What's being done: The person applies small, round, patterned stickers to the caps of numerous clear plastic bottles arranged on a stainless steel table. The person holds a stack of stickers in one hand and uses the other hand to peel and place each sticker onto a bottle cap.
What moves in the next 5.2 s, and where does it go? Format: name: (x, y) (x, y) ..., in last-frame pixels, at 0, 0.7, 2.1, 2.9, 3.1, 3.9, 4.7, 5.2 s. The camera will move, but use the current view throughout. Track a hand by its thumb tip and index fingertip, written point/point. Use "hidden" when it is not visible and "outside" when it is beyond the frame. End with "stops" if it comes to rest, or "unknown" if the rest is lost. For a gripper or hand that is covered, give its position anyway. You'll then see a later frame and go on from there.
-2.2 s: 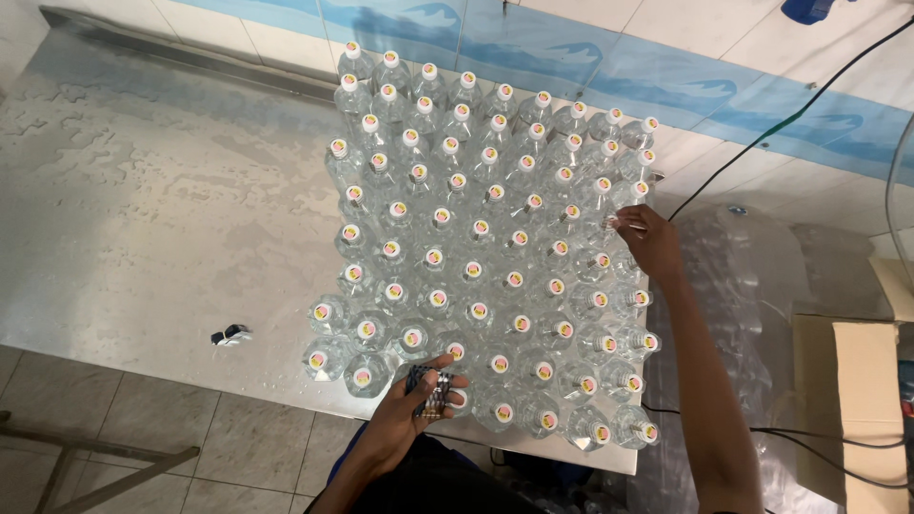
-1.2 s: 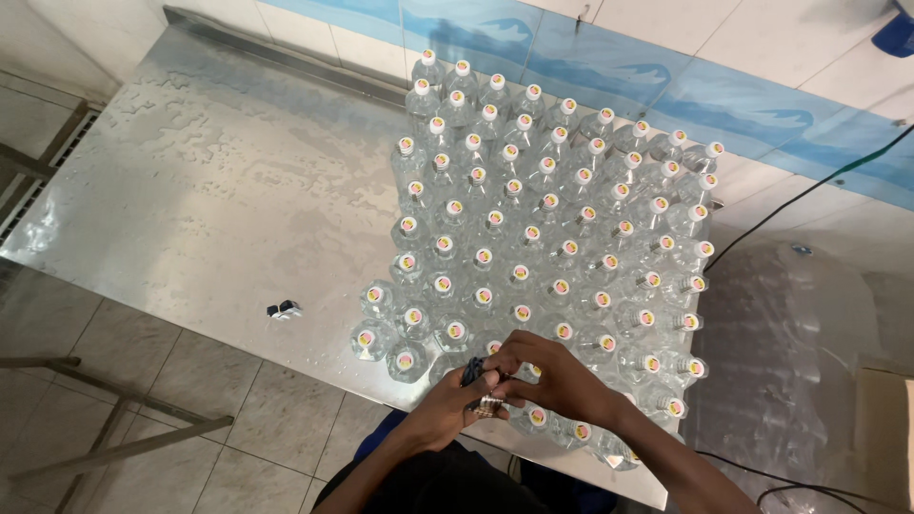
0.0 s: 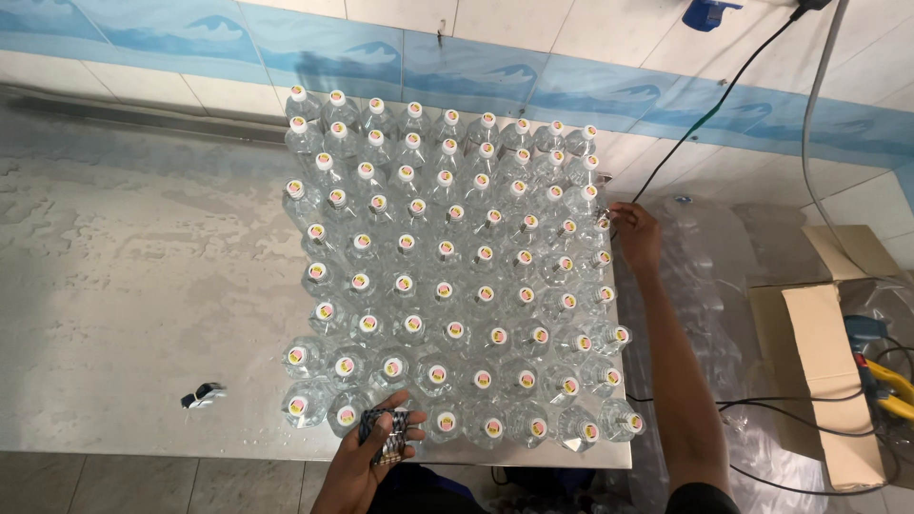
stack of patterned cap seals: (386, 434) (400, 429) (366, 413) (143, 427) (143, 419) (205, 424) (302, 411) (228, 393)
patterned cap seal: hidden hidden (385, 339) (315, 159) (320, 164) (312, 160) hidden hidden
patterned cap seal: hidden hidden hidden hidden hidden hidden (313, 379) (349, 149)
left hand: (385, 415)/(402, 396) (401, 409)/(416, 391) (355, 398)/(387, 375) (120, 409)/(176, 386) (115, 402)/(174, 379) (181, 410)/(229, 381) (290, 398)/(336, 368) (217, 372)/(259, 354)
right hand: (614, 214)/(611, 208) (596, 234)/(605, 218) (392, 346)/(386, 336) (318, 155)/(319, 148) (313, 171)/(324, 157) (312, 177)/(304, 142) (317, 383)/(319, 368) (346, 147)/(350, 132)

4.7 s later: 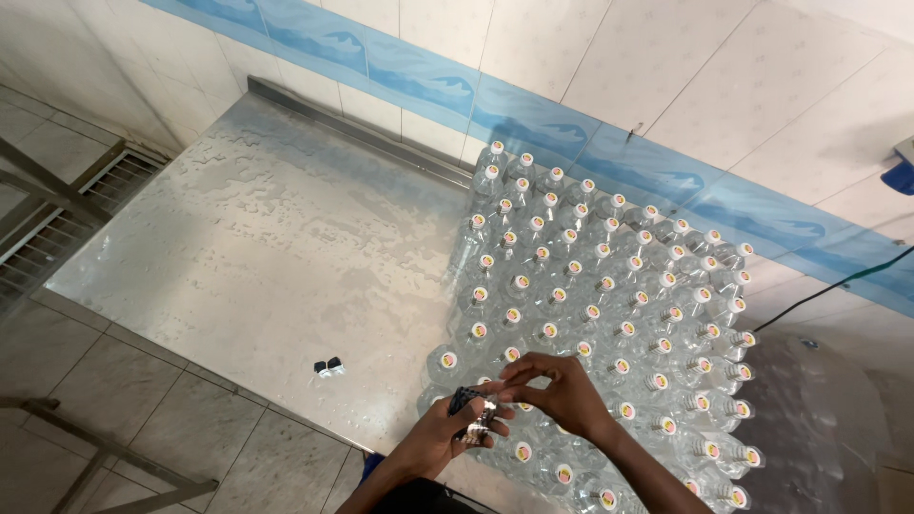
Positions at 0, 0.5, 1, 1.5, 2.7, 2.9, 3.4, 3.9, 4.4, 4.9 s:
stack of patterned cap seals: (474, 414) (402, 376) (380, 345) (374, 349) outside outside outside (20, 385) (46, 371) (238, 306)
patterned cap seal: (493, 390) (544, 205) (543, 203) (545, 211) (542, 217) (540, 220) stops
left hand: (478, 399)/(502, 387) (405, 355)/(426, 351) (383, 325)/(406, 325) (376, 330)/(399, 328) outside outside outside outside/(16, 335) outside/(41, 326) (210, 288)/(251, 269)
right hand: (500, 394)/(502, 381) (543, 203)/(548, 192) (544, 203)/(549, 193) (549, 209)/(548, 204) (546, 214)/(547, 210) (541, 213)/(548, 210) (536, 221)/(542, 210) (536, 223)/(542, 214) (534, 228)/(539, 221) (530, 227)/(535, 215)

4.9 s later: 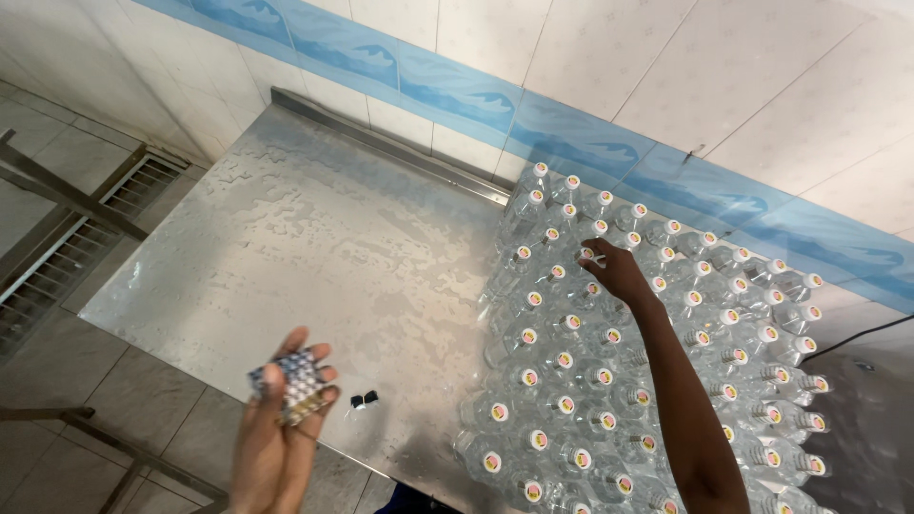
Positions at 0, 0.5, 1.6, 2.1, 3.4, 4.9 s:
stack of patterned cap seals: (294, 385) (459, 358) (477, 383) (477, 392) (555, 384) (536, 385)
patterned cap seal: hidden hidden hidden hidden (616, 335) (662, 285)
left hand: (268, 374)/(303, 337) (456, 337)/(479, 330) (484, 362)/(498, 362) (483, 370)/(495, 368) (566, 364)/(575, 366) (545, 366)/(556, 367)
right hand: (580, 260)/(583, 244) (523, 327)/(532, 322) (644, 251)/(641, 242) (629, 274)/(631, 264) (619, 341)/(615, 332) (658, 289)/(657, 275)

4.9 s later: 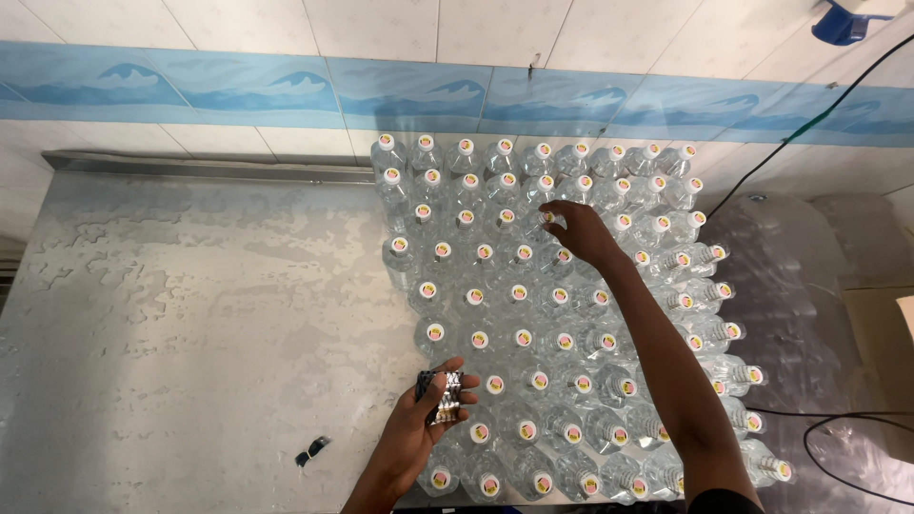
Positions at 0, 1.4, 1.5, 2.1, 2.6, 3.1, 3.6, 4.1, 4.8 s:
stack of patterned cap seals: (441, 395) (495, 387) (501, 388) (483, 382) (467, 394) (487, 382) (516, 377) (518, 372) (500, 387)
patterned cap seal: hidden (511, 372) (517, 372) (579, 224) (589, 219) stops
patterned cap seal: hidden hidden hidden hidden hidden hidden (531, 362) (588, 268) (625, 223)
left hand: (439, 376)/(460, 362) (507, 372)/(526, 368) (517, 379)/(537, 375) (485, 362)/(503, 352) (468, 372)/(485, 362) (489, 363)/(506, 352) (529, 363)/(547, 365) (524, 354)/(537, 347) (501, 366)/(517, 356)
right hand: (544, 225)/(539, 209) (514, 384)/(503, 361) (519, 379)/(514, 368) (580, 222)/(583, 197) (585, 220)/(583, 214) (581, 235)/(588, 190) (534, 369)/(527, 353) (592, 279)/(587, 271) (622, 227)/(629, 219)

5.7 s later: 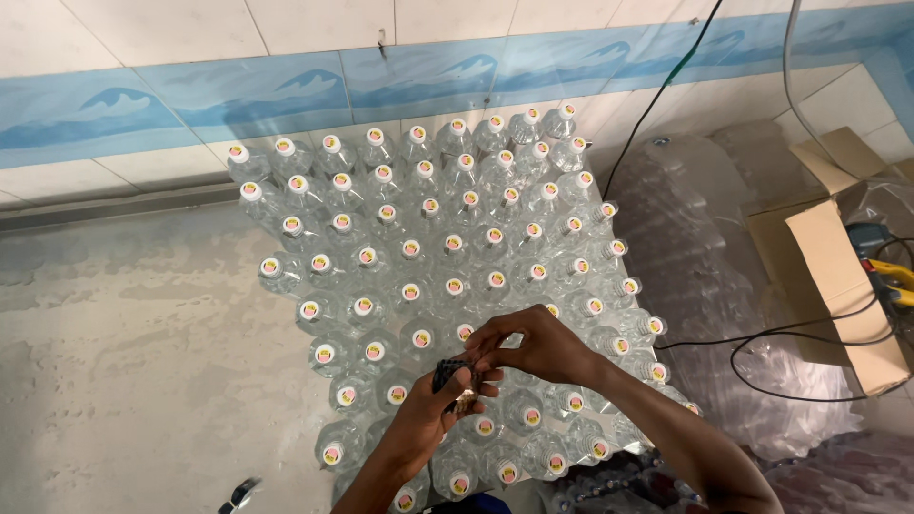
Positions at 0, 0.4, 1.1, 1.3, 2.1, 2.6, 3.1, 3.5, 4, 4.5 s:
stack of patterned cap seals: (454, 383) (444, 373) (411, 389) (380, 406) outside outside (471, 510) (464, 467) (480, 435) (488, 435)
patterned cap seal: (467, 361) (543, 196) (553, 194) (553, 194) (554, 225) hidden hidden hidden hidden hidden
patterned cap seal: hidden hidden hidden hidden hidden outside (565, 347) (585, 164) (589, 180) (582, 177)
left hand: (465, 370)/(490, 367) (443, 360)/(465, 348) (402, 372)/(424, 352) (371, 393)/(391, 366) outside outside (473, 503)/(477, 456) (464, 454)/(468, 426) (481, 419)/(481, 398) (486, 417)/(490, 394)
right hand: (481, 358)/(468, 347) (548, 199)/(544, 181) (546, 196)/(555, 187) (545, 197)/(551, 192) (516, 309)/(511, 278) outside (573, 358)/(564, 337) (590, 163)/(580, 156) (583, 185)/(586, 183) (582, 189)/(575, 170)

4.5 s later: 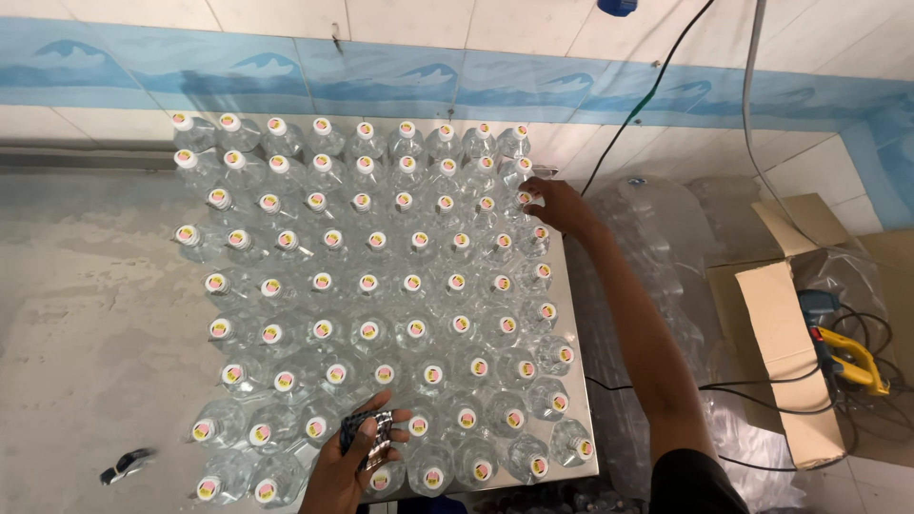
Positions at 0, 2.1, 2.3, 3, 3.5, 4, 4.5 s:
stack of patterned cap seals: (367, 438) outside outside (186, 456) (268, 434) (284, 443) (293, 447)
patterned cap seal: hidden hidden hidden (10, 483) (496, 163) (515, 162) (516, 165)
left hand: (366, 418)/(384, 398) outside outside (179, 439)/(234, 428) (263, 412)/(294, 394) (275, 423)/(302, 405) (286, 425)/(314, 408)
right hand: (523, 210)/(520, 190) (63, 372)/(31, 337) outside (154, 444)/(138, 436) (515, 165)/(508, 157) (532, 163)/(528, 156) (517, 175)/(527, 151)

